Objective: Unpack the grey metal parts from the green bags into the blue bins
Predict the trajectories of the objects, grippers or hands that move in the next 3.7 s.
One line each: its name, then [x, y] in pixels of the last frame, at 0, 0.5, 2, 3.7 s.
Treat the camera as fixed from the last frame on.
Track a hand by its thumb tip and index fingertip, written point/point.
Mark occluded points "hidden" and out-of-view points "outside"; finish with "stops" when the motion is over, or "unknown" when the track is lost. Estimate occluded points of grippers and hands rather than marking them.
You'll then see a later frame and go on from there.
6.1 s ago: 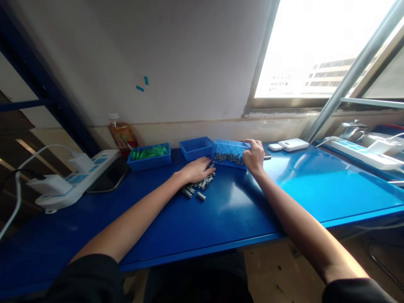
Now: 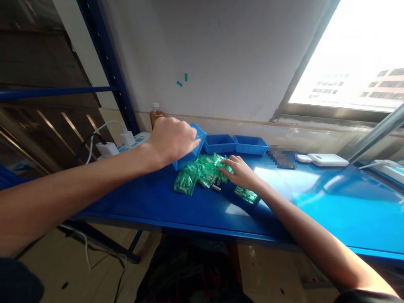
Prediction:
blue plastic bin: [191, 146] [173, 138] [184, 138] [179, 139]
green bag of metal parts: [185, 182] [178, 212] [178, 212] [212, 157]
left hand: [201, 142]/[189, 139] [170, 120]/[156, 124] [206, 146]/[204, 136] [214, 156]/[219, 154]
right hand: [220, 169]/[220, 165] [220, 171]/[219, 166] [227, 148]/[230, 144] [221, 203]/[217, 204]

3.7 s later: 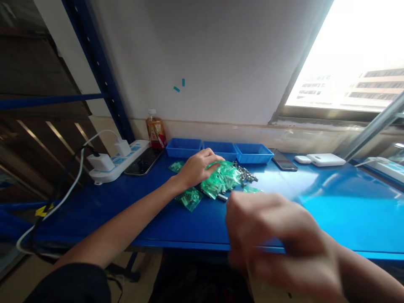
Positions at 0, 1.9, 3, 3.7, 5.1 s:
heap of green bags: [219, 178] [211, 182] stops
green bag of metal parts: [215, 165] [205, 157] [192, 133] [184, 149] hidden
left hand: [219, 165]/[224, 161] [197, 157]/[200, 154] [189, 141]/[190, 135] [180, 165]/[179, 154] [212, 164]/[216, 160]
right hand: [242, 227]/[238, 228] [237, 229]/[221, 216] [218, 171]/[213, 169] [216, 178]/[213, 176] [224, 163]/[218, 169]

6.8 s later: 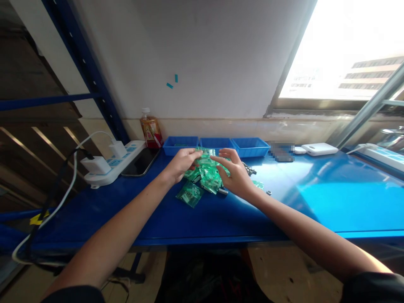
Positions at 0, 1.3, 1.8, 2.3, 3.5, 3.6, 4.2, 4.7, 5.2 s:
green bag of metal parts: [205, 157] [215, 160] [210, 158] [221, 156] [179, 158] [176, 164] [174, 164] [174, 158] hidden
left hand: [205, 150]/[203, 157] [214, 168]/[221, 167] [212, 156]/[208, 167] [212, 165]/[221, 164] [180, 145]/[168, 134] [180, 151]/[171, 141] [177, 162]/[174, 155] [180, 162]/[172, 155] [193, 150]/[189, 152]
right hand: [219, 166]/[209, 159] [221, 156]/[217, 164] [214, 171]/[208, 162] [226, 152]/[225, 164] [227, 169]/[220, 168] [229, 171]/[225, 172] [227, 175]/[220, 172] [222, 176]/[211, 171] [221, 173]/[213, 169]

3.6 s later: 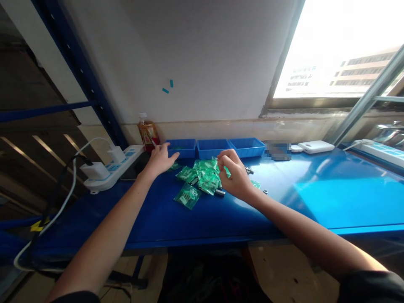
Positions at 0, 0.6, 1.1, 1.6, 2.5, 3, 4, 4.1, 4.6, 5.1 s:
green bag of metal parts: hidden hidden hidden hidden hidden [219, 168] [216, 159] [215, 159] [214, 159] [214, 163]
left hand: [177, 154]/[168, 144] [175, 165]/[171, 157] [178, 165]/[170, 158] [190, 152]/[186, 154] [198, 164]/[194, 169] [206, 176]/[196, 183] [196, 166]/[194, 170] [197, 168]/[195, 172] [207, 158]/[207, 159] [212, 167]/[210, 164]
right hand: [225, 171]/[220, 172] [223, 176]/[215, 173] [218, 177]/[207, 172] [217, 173]/[209, 170] [238, 185]/[235, 178] [228, 180]/[229, 176] [224, 161]/[221, 157] [223, 161]/[221, 157] [222, 166]/[213, 166] [219, 158]/[217, 171]

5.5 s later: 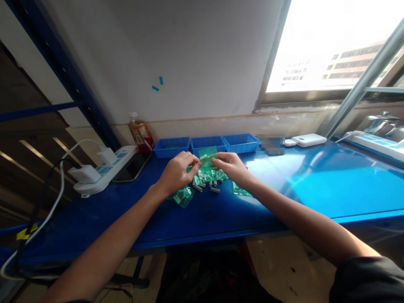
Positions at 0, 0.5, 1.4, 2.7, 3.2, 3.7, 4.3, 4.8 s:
green bag of metal parts: [207, 157] [203, 161] [202, 158] [156, 147] [171, 147] stops
left hand: [201, 165]/[200, 168] [203, 168]/[198, 173] [198, 162]/[201, 159] [178, 157]/[169, 142] [175, 156]/[170, 150] [181, 160]/[173, 153] [183, 162]/[179, 158] [184, 162]/[182, 162]
right hand: [210, 160]/[212, 167] [206, 168]/[203, 168] [210, 165]/[204, 163] [210, 165]/[210, 156] [232, 150]/[233, 148] [247, 187]/[245, 175] [263, 141]/[260, 139] [265, 136]/[260, 141]

